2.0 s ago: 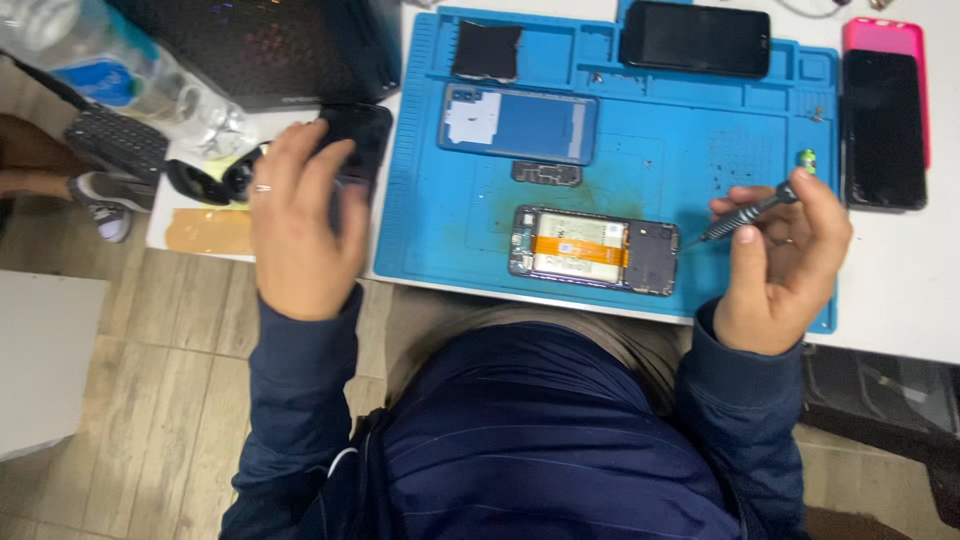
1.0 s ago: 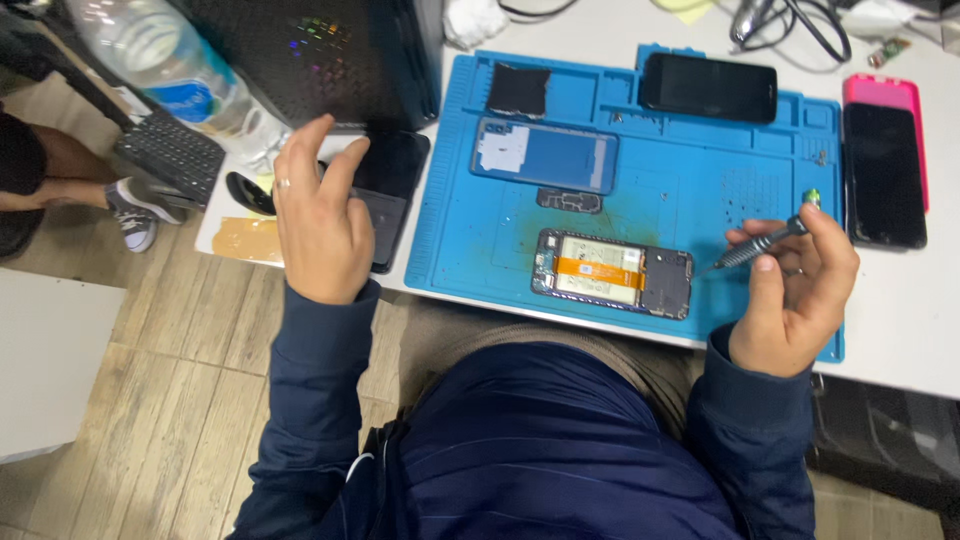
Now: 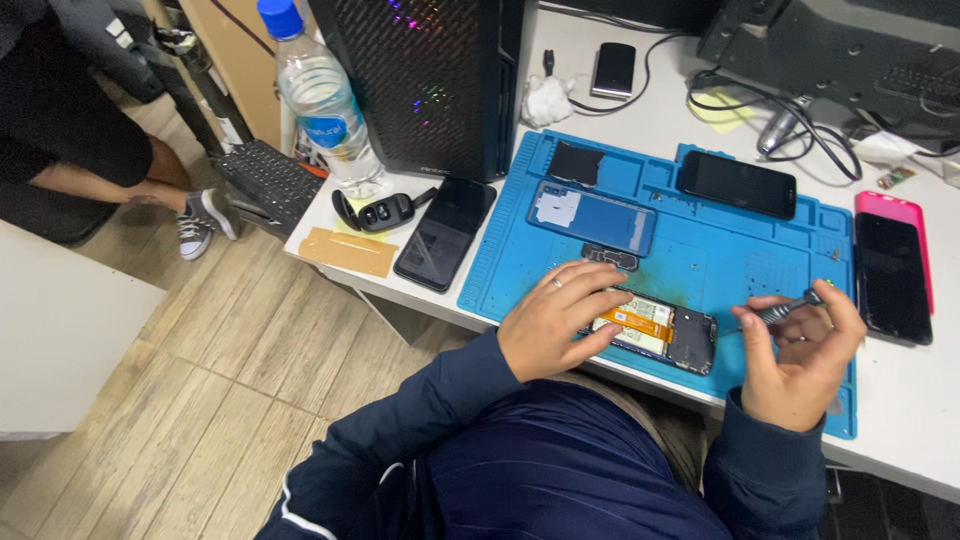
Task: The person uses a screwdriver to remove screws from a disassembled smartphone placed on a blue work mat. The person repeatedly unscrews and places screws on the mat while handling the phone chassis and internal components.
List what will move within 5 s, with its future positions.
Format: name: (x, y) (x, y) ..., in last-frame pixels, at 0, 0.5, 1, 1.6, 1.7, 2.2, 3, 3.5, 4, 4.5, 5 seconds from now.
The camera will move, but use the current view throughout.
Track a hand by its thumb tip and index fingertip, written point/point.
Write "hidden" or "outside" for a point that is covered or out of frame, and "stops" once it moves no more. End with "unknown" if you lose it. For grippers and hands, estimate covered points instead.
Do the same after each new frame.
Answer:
left hand: (619, 325)/(629, 298) (520, 269)/(532, 253) (498, 265)/(445, 197) (452, 213)/(370, 174) (480, 228)/(407, 184) (555, 284)/(583, 291) (574, 290)/(597, 286) (705, 387)/(721, 354) (708, 381)/(719, 356) (708, 384)/(720, 356) (706, 388)/(720, 355)
right hand: (745, 311)/(814, 288) (751, 314)/(811, 291) (753, 316)/(815, 294) (751, 314)/(811, 292) (752, 314)/(810, 292) (748, 317)/(810, 289) (766, 318)/(825, 284) (765, 320)/(839, 291) (771, 313)/(842, 281) (768, 306)/(825, 279) (779, 311)/(848, 286)

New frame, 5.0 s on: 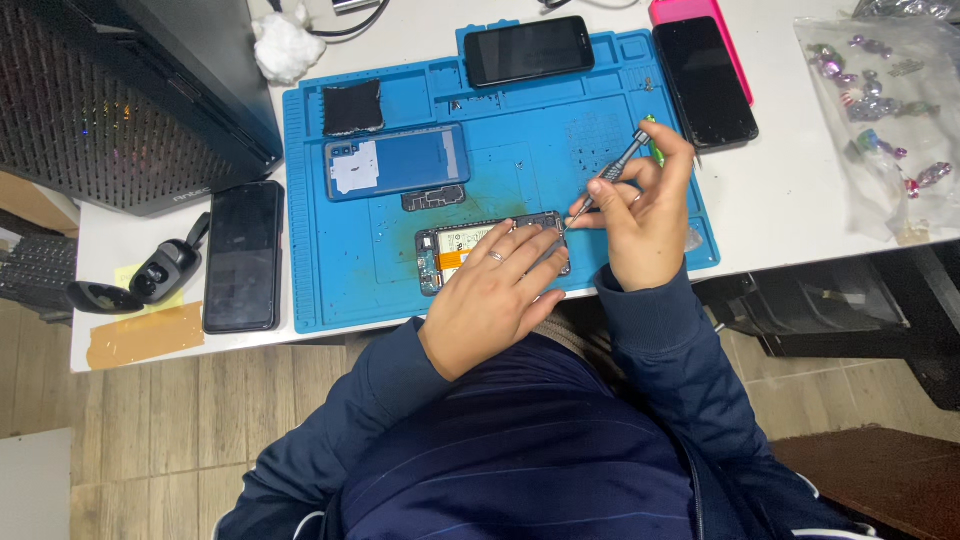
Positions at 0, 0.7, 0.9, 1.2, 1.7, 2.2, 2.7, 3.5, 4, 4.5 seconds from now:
right hand: (598, 181)/(644, 127) (588, 179)/(627, 128) (594, 179)/(638, 127) (592, 183)/(638, 128) (592, 183)/(635, 127) (592, 186)/(637, 130) (588, 188)/(631, 130) (586, 187)/(623, 129) stops

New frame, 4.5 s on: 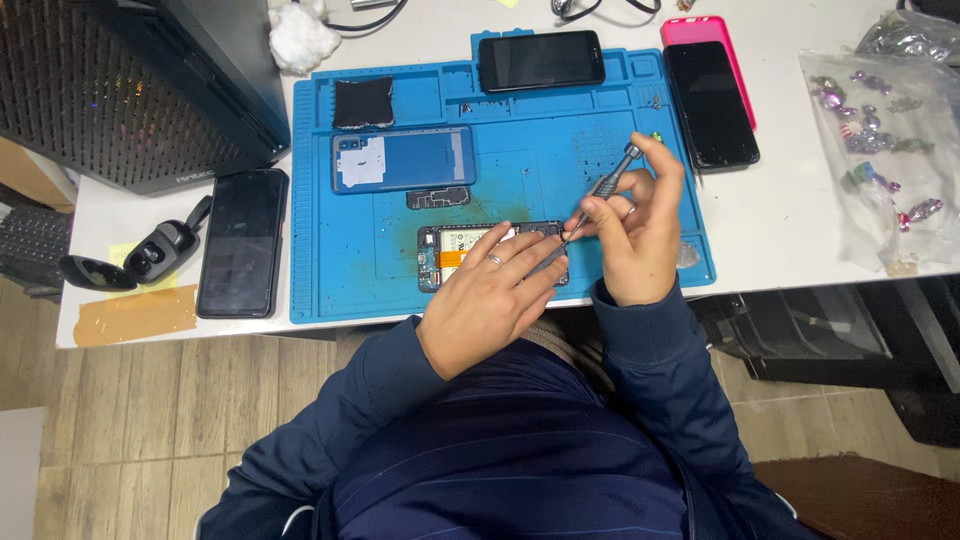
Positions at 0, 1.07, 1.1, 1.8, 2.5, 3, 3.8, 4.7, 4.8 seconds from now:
gray precision screwdriver: (605, 187) (611, 253) (614, 253) (605, 250) (616, 276) (589, 294) (582, 292) (565, 306) (566, 307)
right hand: (592, 197)/(636, 137) (591, 253)/(657, 220) (591, 255)/(653, 221) (584, 253)/(631, 223) (588, 274)/(615, 271) (572, 286)/(579, 292) (571, 283)/(571, 293) (552, 297)/(540, 293) (551, 298)/(538, 291)

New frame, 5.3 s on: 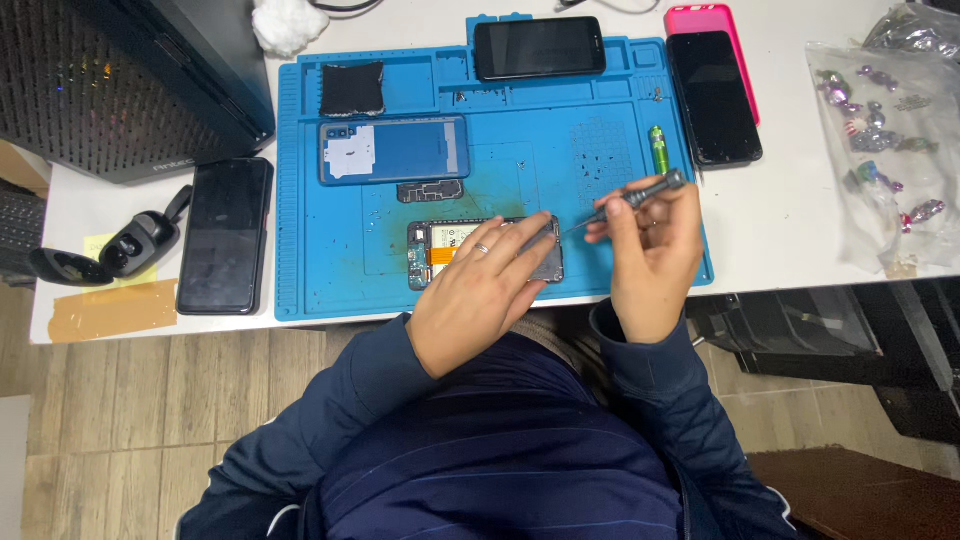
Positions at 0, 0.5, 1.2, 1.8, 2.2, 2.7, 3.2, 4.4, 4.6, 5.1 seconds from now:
gray precision screwdriver: (627, 202) (620, 196) (621, 196) (623, 197) (627, 196) (659, 196) (663, 196) (663, 198) (665, 197) (627, 203)
left hand: (546, 282)/(556, 240) (548, 278)/(555, 245) (548, 281)/(556, 241) (548, 280)/(555, 239) (557, 276)/(555, 241) (551, 259)/(557, 242) (565, 241)/(570, 237) (514, 163)/(514, 171) (510, 165)/(514, 170) (516, 287)/(524, 228)
right hand: (617, 199)/(630, 192) (608, 193)/(621, 187) (610, 194)/(619, 189) (609, 194)/(620, 188) (615, 193)/(626, 187) (649, 187)/(661, 187) (653, 189)/(665, 187) (650, 191)/(666, 187) (652, 191)/(667, 187) (609, 202)/(677, 154)

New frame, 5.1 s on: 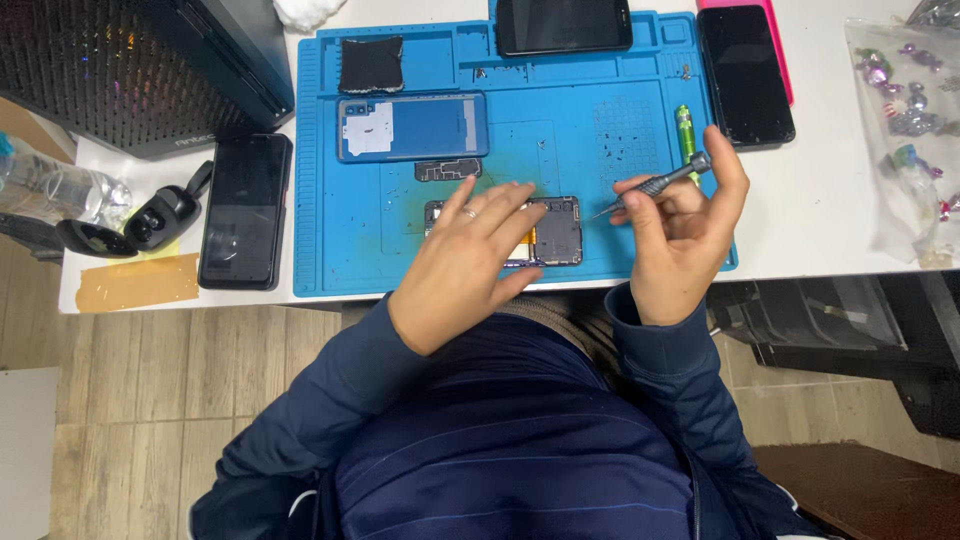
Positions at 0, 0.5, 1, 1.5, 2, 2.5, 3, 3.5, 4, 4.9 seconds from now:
gray precision screwdriver: (654, 186) (586, 204) (574, 215) (563, 225) (562, 221) (565, 218) (567, 219) (568, 222) stops
left hand: (535, 271)/(545, 210) (538, 266)/(545, 223) (536, 266)/(542, 227) (536, 267)/(541, 228) (535, 266)/(540, 226) (535, 266)/(540, 226) (534, 266)/(540, 224) (535, 266)/(540, 223) (535, 265)/(543, 222) (534, 267)/(534, 252)
right hand: (634, 185)/(709, 134) (571, 210)/(621, 148) (559, 223)/(602, 157) (550, 240)/(582, 175) (550, 241)/(589, 167) (564, 233)/(590, 170) (578, 230)/(593, 171) (587, 227)/(595, 172) (568, 228)/(615, 164) (564, 232)/(607, 169)

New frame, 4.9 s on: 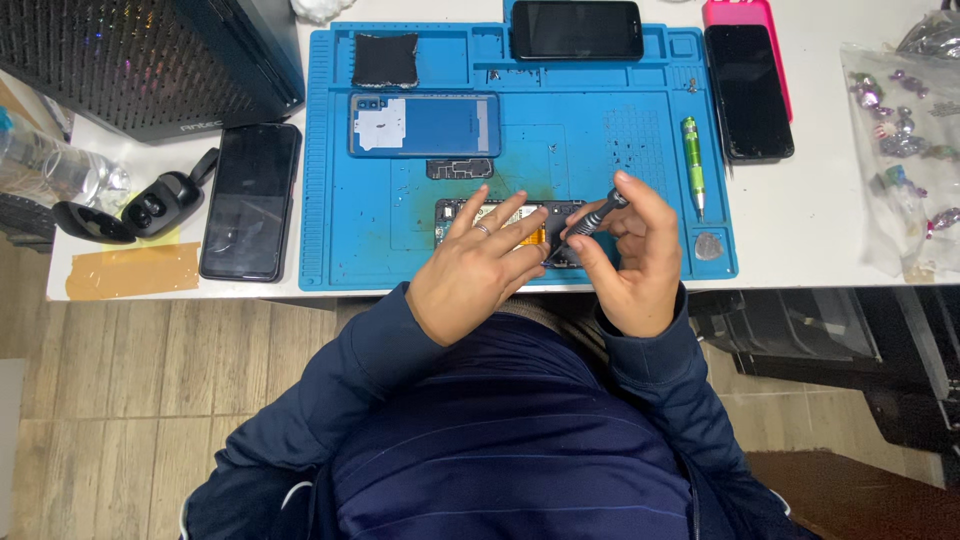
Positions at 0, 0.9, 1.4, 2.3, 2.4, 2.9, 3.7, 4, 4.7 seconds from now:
right hand: (577, 235)/(625, 174) (567, 250)/(609, 183) (575, 242)/(598, 180) (566, 245)/(600, 178) (571, 244)/(605, 177) (571, 242)/(609, 177) (577, 242)/(609, 178) (576, 243)/(611, 177) (577, 251)/(605, 185)

